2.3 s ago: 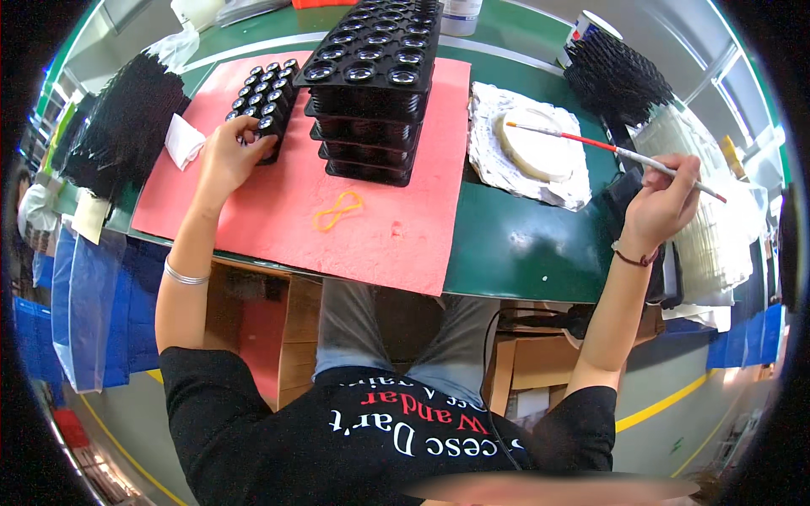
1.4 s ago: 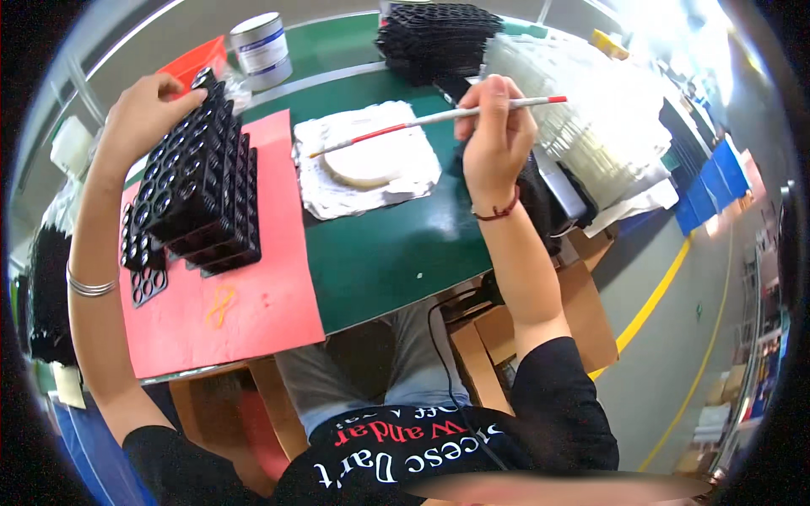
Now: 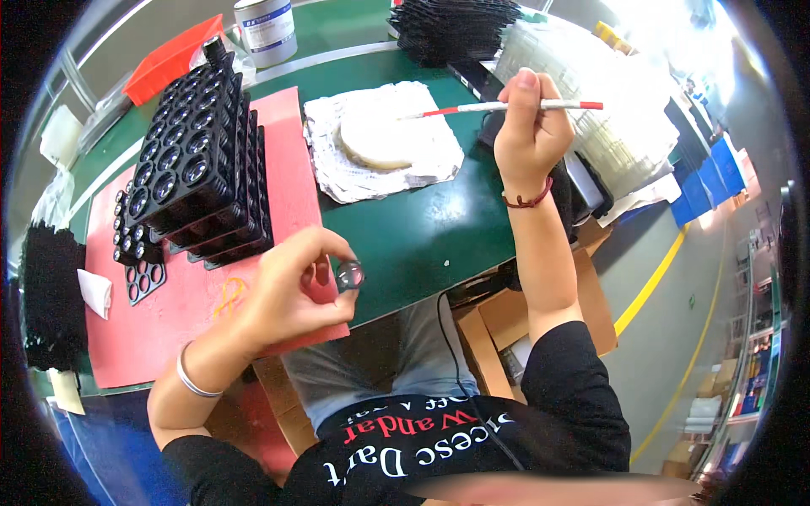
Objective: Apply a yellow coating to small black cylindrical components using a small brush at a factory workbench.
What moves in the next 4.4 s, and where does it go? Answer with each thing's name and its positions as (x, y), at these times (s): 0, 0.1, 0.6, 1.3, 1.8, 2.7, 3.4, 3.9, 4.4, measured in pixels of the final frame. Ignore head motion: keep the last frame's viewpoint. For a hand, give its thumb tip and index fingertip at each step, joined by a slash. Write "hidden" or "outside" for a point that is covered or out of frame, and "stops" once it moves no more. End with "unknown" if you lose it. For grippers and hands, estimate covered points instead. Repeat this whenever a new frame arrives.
red and white brush: (496, 106) (498, 110) (480, 105) (453, 136) (446, 132) (469, 97) (461, 95) (466, 97) (485, 97)
black cylindrical component: (349, 275) (351, 264) (343, 233) (326, 211) (323, 207) (126, 290) (131, 265) stops
left hand: (347, 290)/(343, 259) (351, 287)/(345, 260) (345, 257)/(340, 232) (328, 227)/(330, 219) (319, 222)/(326, 205) (152, 284)/(126, 270) (140, 271)/(133, 270) (182, 72)/(172, 66) (215, 29)/(201, 17)
right hand: (519, 73)/(507, 96) (519, 73)/(508, 93) (530, 63)/(507, 91) (569, 66)/(539, 94) (558, 65)/(532, 94) (559, 66)/(529, 82) (551, 62)/(518, 79) (546, 63)/(513, 80) (539, 66)/(507, 89)

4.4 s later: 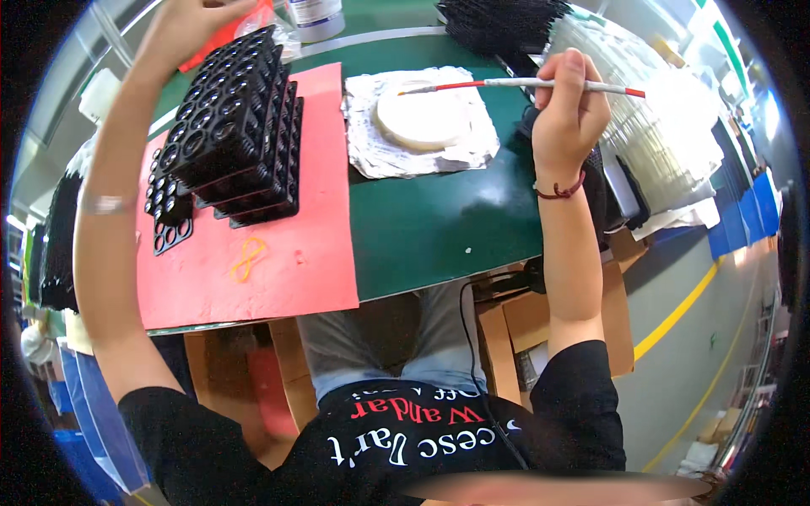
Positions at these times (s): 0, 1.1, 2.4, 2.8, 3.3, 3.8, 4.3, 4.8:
red and white brush: (521, 82) (515, 90) (477, 123) (484, 115) (482, 121) (472, 106) (472, 98) (474, 116)
black cylindrical component: hidden (359, 211) (339, 180) (339, 181) (332, 182) (327, 179) (322, 177) (320, 177)
left hand: (255, 1)/outside (363, 235)/(369, 207) (354, 198)/(358, 187) (352, 200)/(357, 182) (351, 196)/(355, 188) (348, 192)/(348, 191) (333, 187)/(344, 178) (330, 188)/(344, 177)
right hand: (577, 55)/(544, 76) (560, 51)/(536, 79) (596, 55)/(565, 84) (590, 53)/(563, 79) (603, 61)/(579, 84) (600, 63)/(576, 80) (595, 67)/(580, 58) (591, 73)/(577, 58)

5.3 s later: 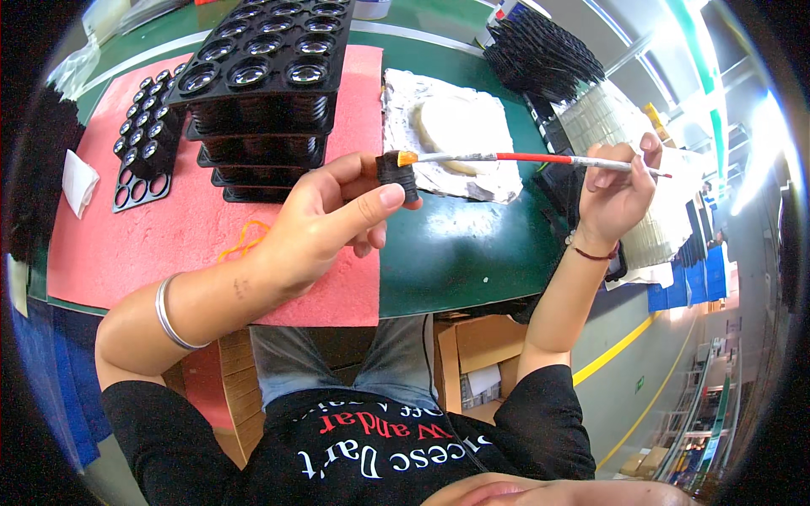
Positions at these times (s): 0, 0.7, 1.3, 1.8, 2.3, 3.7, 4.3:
red and white brush: (534, 158) (552, 141) (566, 111) (561, 109) (570, 115) (586, 131) (588, 131)
black cylindrical component: (396, 176) (406, 185) (112, 159) (120, 165) hidden hidden hidden
black plastic tray lid: (265, 44) (265, 44) (265, 44) (265, 44) (299, 8) (566, 45) (553, 42)
left hand: (397, 189)/(405, 173) (402, 205)/(419, 175) (125, 182)/(110, 163) (123, 174)/(114, 170) (332, 29)/outside (576, 56)/(584, 29) (681, 50)/(684, 18)
right hand: (645, 161)/(643, 141) (645, 159)/(647, 139) (632, 141)/(625, 126) (625, 135)/(620, 122) (622, 132)/(613, 122) (587, 125)/(585, 123) (609, 121)/(593, 120)

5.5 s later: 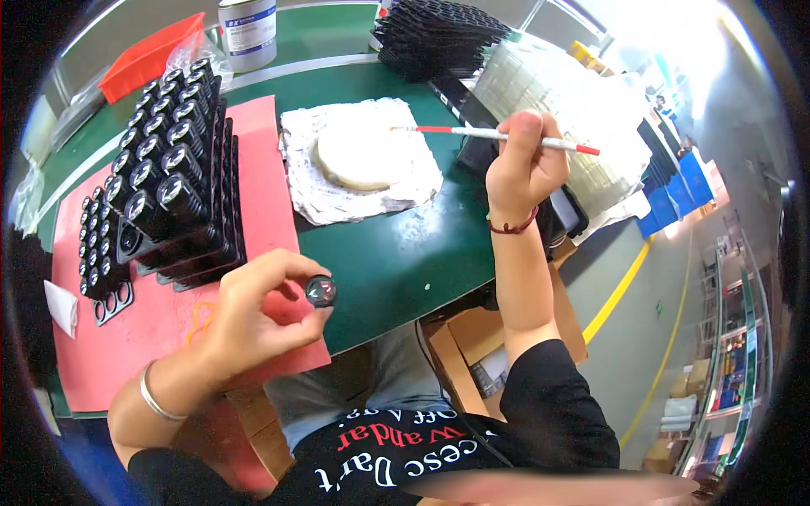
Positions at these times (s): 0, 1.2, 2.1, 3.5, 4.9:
red and white brush: (496, 134) (463, 156) (446, 164) (455, 130) (494, 140)
black cylindrical component: (320, 291) (304, 242) (307, 245) (117, 284) hidden
black cylindrical component: (121, 196) (121, 196) (121, 196) (121, 196) (315, 282)
left hand: (322, 311)/(321, 279) (309, 258)/(313, 244) (306, 259)/(313, 240) (125, 294)/(108, 288) (303, 295)/(305, 267)
right hand: (525, 110)/(507, 128) (583, 100)/(546, 120) (563, 93)/(530, 122) (562, 94)/(525, 116) (530, 106)/(506, 126)

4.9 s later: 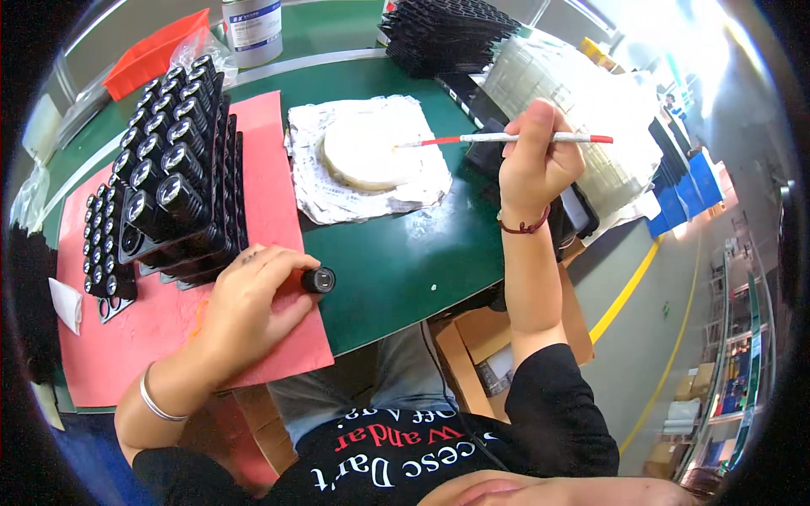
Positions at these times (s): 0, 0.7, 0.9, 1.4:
red and white brush: (504, 137) (462, 177) (451, 180) (451, 174)
black cylindrical component: (319, 281) (315, 265) stops
left hand: (307, 294)/(309, 265) (318, 282)/(316, 271) (315, 281)/(312, 273) (313, 282)/(323, 253)
right hand: (541, 102)/(516, 122) (595, 97)/(556, 123) (586, 97)/(544, 124) (574, 91)/(539, 122)

